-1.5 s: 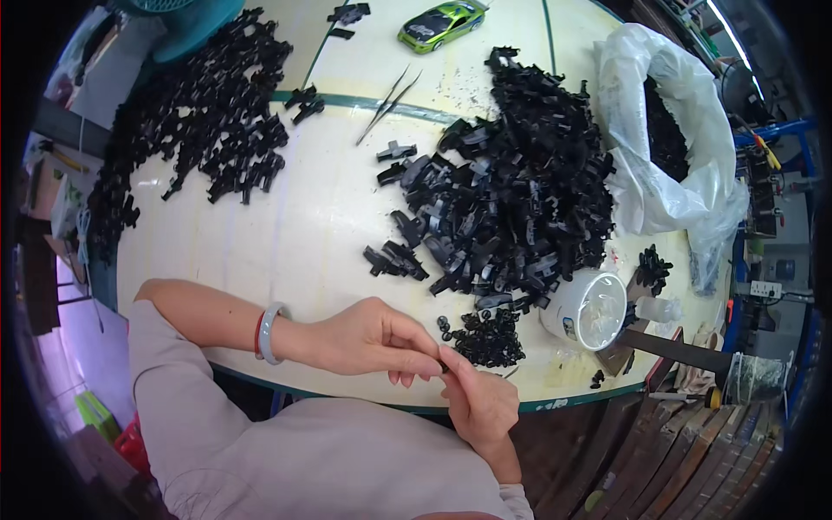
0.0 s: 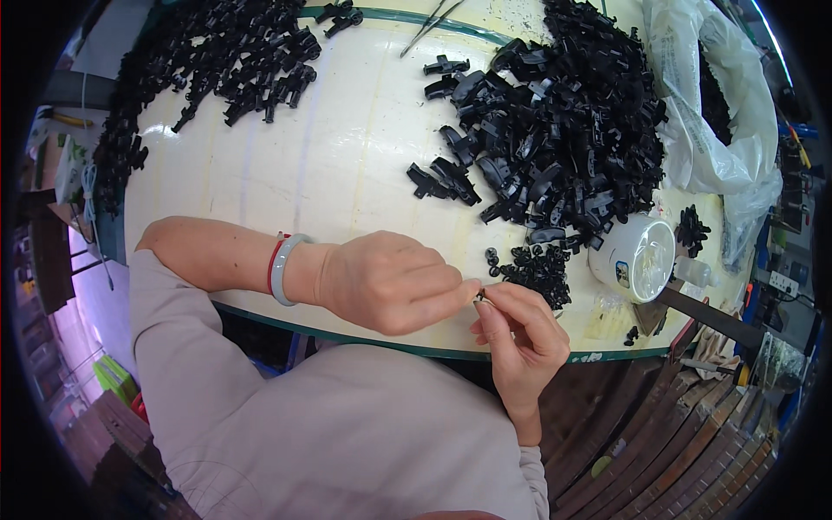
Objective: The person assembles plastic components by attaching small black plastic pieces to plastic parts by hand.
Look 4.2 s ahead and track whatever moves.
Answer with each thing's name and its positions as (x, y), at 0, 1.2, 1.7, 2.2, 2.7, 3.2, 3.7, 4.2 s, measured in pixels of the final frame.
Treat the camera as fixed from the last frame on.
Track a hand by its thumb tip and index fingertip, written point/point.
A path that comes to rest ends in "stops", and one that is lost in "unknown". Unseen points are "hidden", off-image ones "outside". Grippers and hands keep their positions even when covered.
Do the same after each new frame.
black plastic cross-shaped part: (426, 183) hidden (428, 208) (475, 287) (482, 287) (492, 267) (493, 263) (482, 269)
small black plastic wheel: (480, 295) (640, 306) (648, 263) (630, 309) (520, 298) (544, 283) (556, 272) (536, 292)
left hand: (448, 290)/(462, 283) (400, 163)/(428, 156) (424, 215)/(439, 198) (469, 281)/(493, 268) (476, 272)/(489, 277) (490, 249)/(503, 248) (497, 241)/(508, 250) (479, 275)/(506, 258)
right hand: (484, 308)/(486, 292) (627, 313)/(643, 308) (647, 276)/(656, 267) (616, 314)/(634, 308) (514, 305)/(533, 299) (539, 291)/(550, 287) (558, 280)/(561, 272) (535, 301)/(543, 297)

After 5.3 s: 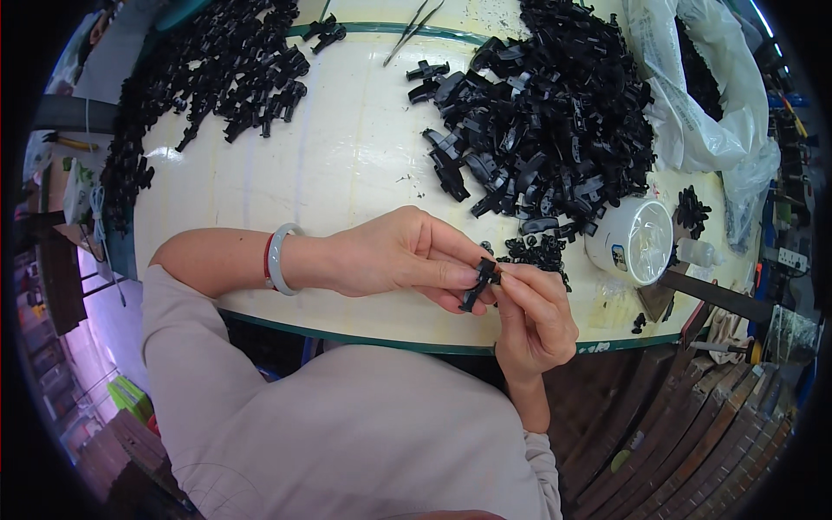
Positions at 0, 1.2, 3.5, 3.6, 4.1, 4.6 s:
black plastic cross-shaped part: (478, 283) (292, 154) stops
black plastic cross-shaped part: (449, 178) (449, 178) (464, 261) (467, 262) (460, 268) (473, 277)
small black plastic wheel: (497, 276) (305, 147) hidden hidden hidden hidden
small black plastic wheel: hidden (542, 242) (560, 292) (562, 292) (647, 250) (625, 285)
left hand: (474, 276)/(496, 277) (277, 142)/(270, 113) (459, 260)/(483, 248) (460, 263)/(484, 251) (456, 267)/(480, 255) (467, 274)/(488, 260)
right hand: (488, 288)/(506, 274) (555, 249)/(559, 240) (560, 301)/(569, 281) (561, 301)/(572, 282) (650, 264)/(660, 252) (612, 288)/(633, 277)

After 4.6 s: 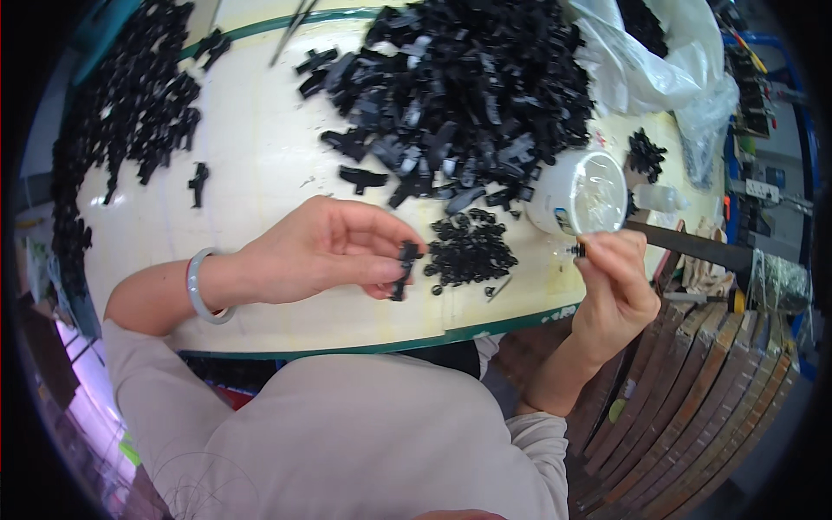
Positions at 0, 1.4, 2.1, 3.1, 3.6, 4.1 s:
black plastic cross-shaped part: (404, 270) (407, 275) (418, 269) (356, 232) (241, 182) (241, 182)
small black plastic wheel: (578, 250) (593, 239) (443, 252) (370, 218) (259, 172) hidden
small black plastic wheel: hidden hidden hidden hidden (410, 235) (465, 234)
left hand: (395, 270)/(418, 249) (396, 271)/(416, 259) (405, 264)/(429, 256) (345, 236)/(359, 215) (235, 182)/(231, 156) (359, 201)/(368, 167)
right hand: (564, 256)/(584, 243) (579, 247)/(599, 232) (442, 263)/(447, 252) (475, 254)/(492, 222) (424, 246)/(428, 234) (465, 243)/(479, 242)

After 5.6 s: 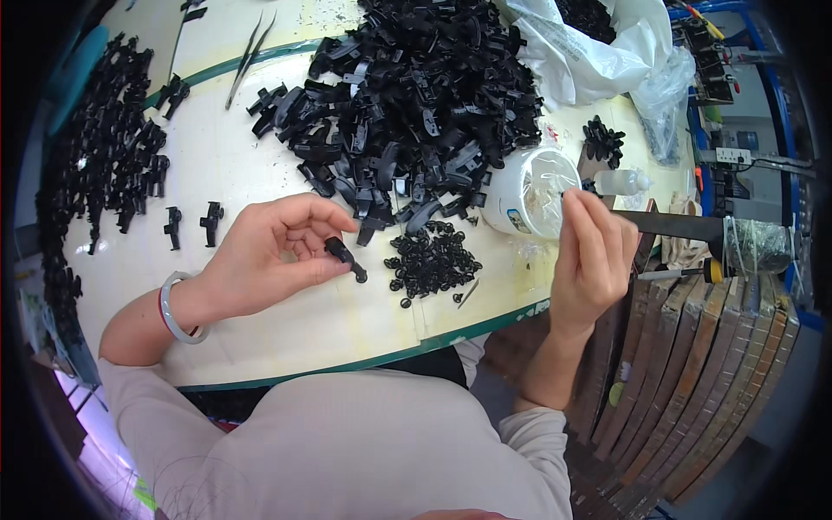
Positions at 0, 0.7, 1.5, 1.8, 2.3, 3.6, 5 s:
black plastic cross-shaped part: (342, 253) (363, 265) (370, 264) (371, 263) (371, 264) (212, 220) (212, 220)
small black plastic wheel: (563, 195) (416, 255) (389, 250) (392, 249) (388, 251) (226, 211) hidden
small black plastic wheel: hidden hidden hidden hidden hidden (452, 277) (497, 271)
left hand: (342, 266)/(353, 238) (351, 264)/(370, 243) (359, 261)/(377, 244) (358, 261)/(375, 246) (358, 261)/(375, 246) (246, 152)/(237, 126) (339, 243)/(354, 226)
right hand: (569, 215)/(574, 196) (424, 265)/(429, 249) (390, 264)/(394, 243) (393, 263)/(398, 243) (389, 265)/(391, 245) (457, 279)/(446, 272) (499, 281)/(502, 259)

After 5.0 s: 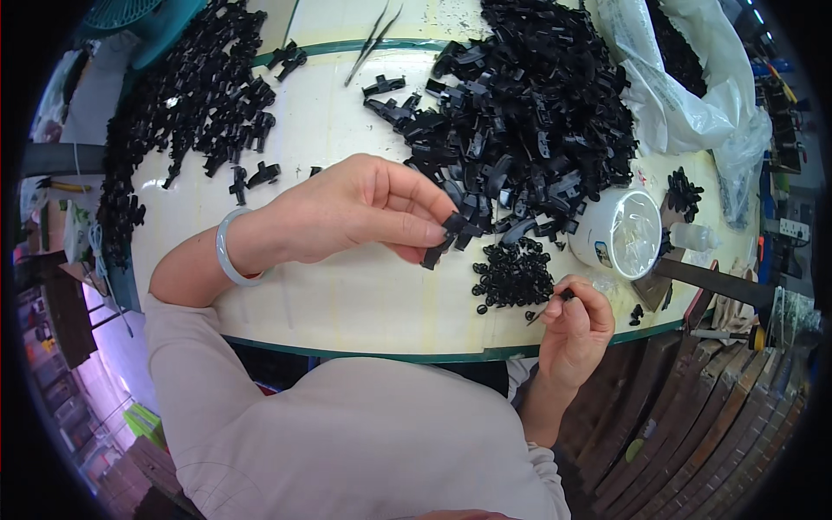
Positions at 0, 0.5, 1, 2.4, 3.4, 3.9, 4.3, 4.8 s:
black plastic cross-shaped part: (442, 242) (439, 265) (452, 274) (470, 267) (313, 202) (305, 200) stops
black plastic cross-shaped part: (382, 86) (382, 86) (382, 86) (382, 86) (382, 86) (382, 86) (387, 95) (452, 214)
small black plastic wheel: (567, 295) (631, 234) (624, 232) (482, 259) (324, 193) hidden hidden hidden
small black plastic wheel: hidden hidden hidden hidden hidden (532, 281) (549, 280) (560, 280)
left hand: (433, 236)/(448, 224) (432, 263)/(444, 253) (444, 269)/(461, 257) (452, 264)/(467, 252) (301, 202)/(303, 184) (379, 77)/(376, 59) (384, 85)/(380, 76) (443, 186)/(454, 185)
right hand: (566, 305)/(574, 284) (637, 248)/(645, 234) (632, 244)/(638, 230) (481, 271)/(488, 251) (479, 274)/(483, 262) (527, 291)/(535, 274) (555, 292)/(554, 265) (570, 288)/(563, 265)

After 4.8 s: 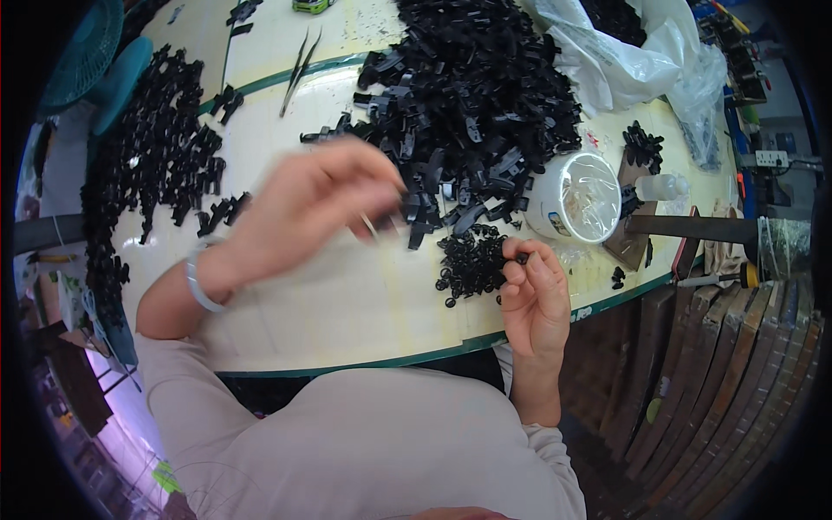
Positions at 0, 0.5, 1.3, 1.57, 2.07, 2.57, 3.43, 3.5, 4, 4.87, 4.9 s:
black plastic cross-shaped part: (385, 217) (426, 277) (428, 277) (437, 276) (441, 271) (442, 268) (295, 228) (288, 234) stops
black plastic cross-shaped part: (320, 136) (320, 136) (320, 136) (320, 136) (320, 136) (320, 136) (320, 136) (320, 136) (356, 187) (429, 285) (429, 285)
small black plastic wheel: (523, 259) (504, 266) (592, 196) (553, 215) (459, 259) (450, 257) (307, 219) (300, 225) hidden hidden hidden
left hand: (378, 192)/(391, 188) (422, 278)/(441, 269) (417, 279)/(433, 263) (424, 276)/(439, 262) (428, 273)/(443, 261) (430, 269)/(444, 260) (283, 237)/(286, 218) (272, 236)/(273, 218) (317, 134)/(313, 116) (420, 286)/(438, 271) (421, 287)/(440, 272)
right hand: (535, 264)/(523, 243) (515, 272)/(507, 249) (604, 225)/(600, 193) (602, 238)/(596, 203) (467, 265)/(468, 252) (459, 265)/(457, 249) (454, 296)/(449, 283) (454, 296)/(450, 285) (503, 270)/(495, 256) (498, 278)/(493, 260) (497, 278)/(493, 258)

